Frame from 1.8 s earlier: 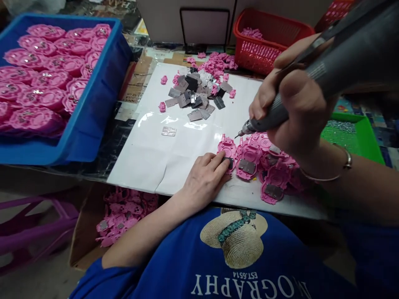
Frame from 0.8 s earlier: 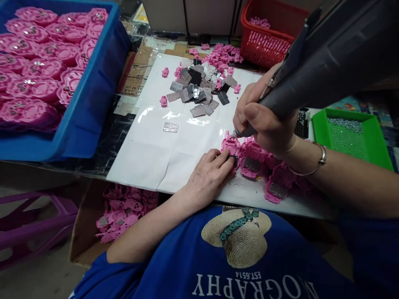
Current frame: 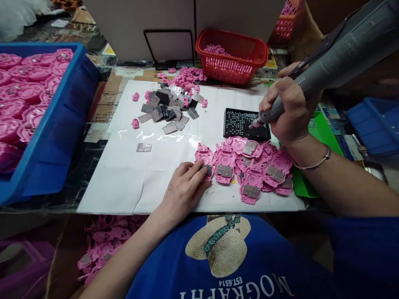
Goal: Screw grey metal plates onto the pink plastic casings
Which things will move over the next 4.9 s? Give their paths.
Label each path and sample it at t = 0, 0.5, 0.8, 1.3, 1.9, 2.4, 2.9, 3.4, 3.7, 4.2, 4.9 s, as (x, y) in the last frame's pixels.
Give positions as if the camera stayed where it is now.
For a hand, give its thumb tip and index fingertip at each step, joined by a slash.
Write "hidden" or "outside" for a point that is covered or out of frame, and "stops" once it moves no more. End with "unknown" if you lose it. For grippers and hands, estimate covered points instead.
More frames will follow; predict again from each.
grey electric screwdriver: (327, 68) (320, 72) (303, 80) (222, 103) (235, 96) (389, 62) (354, 168) stops
pink casing with dark plate: (204, 160) (204, 160) (204, 160) (204, 161) (204, 162) (204, 163) (202, 172) (202, 190) (223, 169) (227, 172) (217, 169)
bunch of pink casings with grey plates: (251, 164) (251, 164) (251, 164) (251, 164) (251, 164) (251, 164) (251, 164) (247, 164) (254, 163) (247, 162) (237, 164)
left hand: (208, 181)/(210, 170) (208, 181)/(210, 170) (209, 181)/(210, 171) (209, 181)/(209, 171) (210, 181)/(210, 171) (209, 158)/(198, 146) (205, 169)/(200, 160) (208, 187)/(201, 178) (230, 162)/(223, 153) (244, 173)/(228, 139) (234, 168)/(224, 158)
right hand: (275, 81)/(283, 76) (269, 89)/(276, 84) (254, 85)/(254, 76) (190, 117)/(205, 104) (194, 127)/(203, 116) (344, 49)/(350, 48) (339, 195)/outside (261, 193)/(279, 175) (250, 198)/(285, 160) (241, 200)/(271, 165) (234, 193)/(241, 164)

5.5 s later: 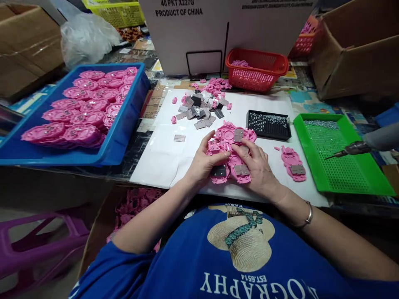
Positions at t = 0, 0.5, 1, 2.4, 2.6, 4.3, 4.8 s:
pink casing with dark plate: (219, 164) (211, 161) (201, 154) hidden hidden hidden hidden
bunch of pink casings with grey plates: (233, 149) (223, 144) (216, 134) (119, 236) stops
pink casing with grey plate: (293, 164) (293, 164) (293, 164) hidden hidden (195, 158) (138, 202)
left hand: (232, 152)/(216, 131) (222, 149)/(208, 126) (210, 140)/(197, 115) (94, 232)/(94, 230) (119, 214)/(119, 210) (178, 191)/(178, 176) (118, 205)/(128, 198)
right hand: (228, 173)/(231, 145) (220, 164)/(220, 139) (214, 157)/(211, 128) (95, 212)/(78, 213) (181, 170)/(171, 163) unknown

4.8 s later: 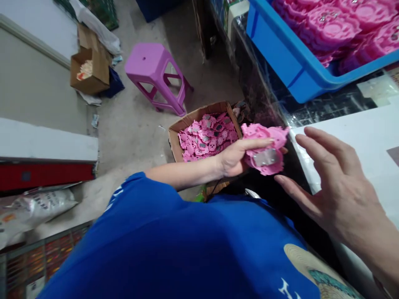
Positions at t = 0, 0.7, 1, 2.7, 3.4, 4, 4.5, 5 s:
pink casing with grey plate: (265, 149) (188, 147) hidden hidden hidden hidden hidden hidden
stack of pink casings: (330, 29) hidden hidden (317, 38) hidden hidden outside outside
left hand: (273, 141)/(279, 143) (195, 137)/(192, 136) (225, 153)/(222, 148) outside unknown
right hand: (281, 177)/(297, 137) (295, 179)/(301, 160) (296, 176)/(300, 160) (291, 174)/(289, 162) (291, 172)/(289, 162) (291, 171)/(290, 162) (294, 173)/(293, 163) outside

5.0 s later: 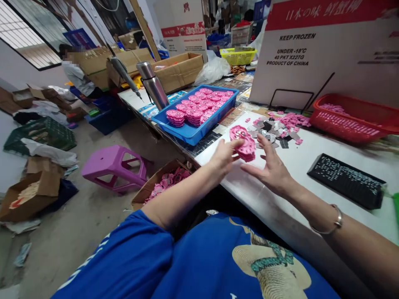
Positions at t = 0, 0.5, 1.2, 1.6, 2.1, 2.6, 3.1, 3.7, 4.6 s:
stack of pink casings: (243, 143) (268, 167) (268, 172) (268, 177) (275, 174) hidden hidden hidden hidden
pink plastic casing: hidden hidden hidden hidden hidden hidden (241, 154) (247, 161) (239, 162)
left hand: (245, 140)/(239, 137) (275, 173)/(259, 161) (261, 180)/(251, 166) (262, 186)/(268, 147) (263, 185)/(269, 154) (268, 183)/(275, 168) (241, 163)/(239, 146) (248, 167)/(244, 153) (265, 191)/(274, 174)
right hand: (242, 164)/(256, 134) (263, 182)/(270, 149) (264, 184)/(267, 158) (268, 192)/(257, 163) (286, 185)/(280, 157) (343, 237)/(323, 211) (267, 185)/(264, 168) (309, 216)/(292, 208) (338, 225)/(347, 204)

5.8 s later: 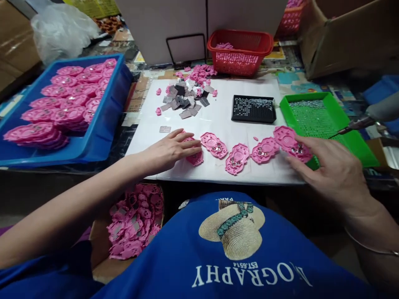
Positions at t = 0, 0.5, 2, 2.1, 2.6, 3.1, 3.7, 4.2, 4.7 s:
pink plastic casing: (193, 152) (199, 148) (200, 143) (201, 143) (203, 148) stops
pink plastic casing: (265, 150) (265, 150) (264, 148) (261, 149) (256, 145) (256, 144) (255, 148) stops
pink plastic casing: (292, 144) (287, 162) hidden hidden hidden hidden hidden (268, 155) (268, 155)
left hand: (177, 151)/(204, 153) (182, 148)/(207, 149) (203, 163)/(204, 135) (205, 163)/(207, 138) (210, 164)/(207, 143) (220, 163)/(220, 145) (208, 168)/(198, 136) (198, 160)/(189, 130) (168, 121)/(168, 113)
right hand: (288, 158)/(294, 139) (281, 172)/(290, 165) (257, 173)/(261, 144) (256, 172)/(256, 147) (251, 167)/(248, 142) (247, 166)/(246, 140) (242, 131)/(241, 135) (232, 126)/(231, 125) (187, 116)/(185, 116)

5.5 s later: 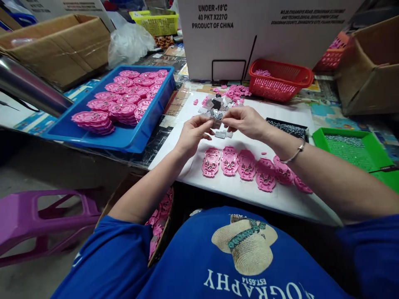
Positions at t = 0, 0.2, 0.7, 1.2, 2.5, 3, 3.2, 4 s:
grey metal plate: (214, 124) (203, 126) (197, 134) (209, 141) (280, 167) (285, 171) (283, 172) hidden
grey metal plate: (220, 135) (219, 134) (222, 132) (262, 154) hidden hidden hidden hidden
grey metal plate: hidden hidden hidden (227, 134) (227, 134) (227, 134) (227, 134) (268, 166)
left hand: (216, 124)/(211, 125) (203, 123)/(197, 124) (202, 128)/(200, 119) (210, 139)/(211, 133) (286, 171)/(274, 149) (247, 138)/(248, 135) (228, 136)/(227, 132) (272, 163)/(267, 165)
right hand: (222, 124)/(221, 128) (220, 136)/(219, 134) (223, 133)/(217, 131) (266, 154)/(262, 154) (305, 181)/(297, 170) (290, 177)/(286, 173) (289, 179)/(283, 173) (286, 181)/(280, 175)

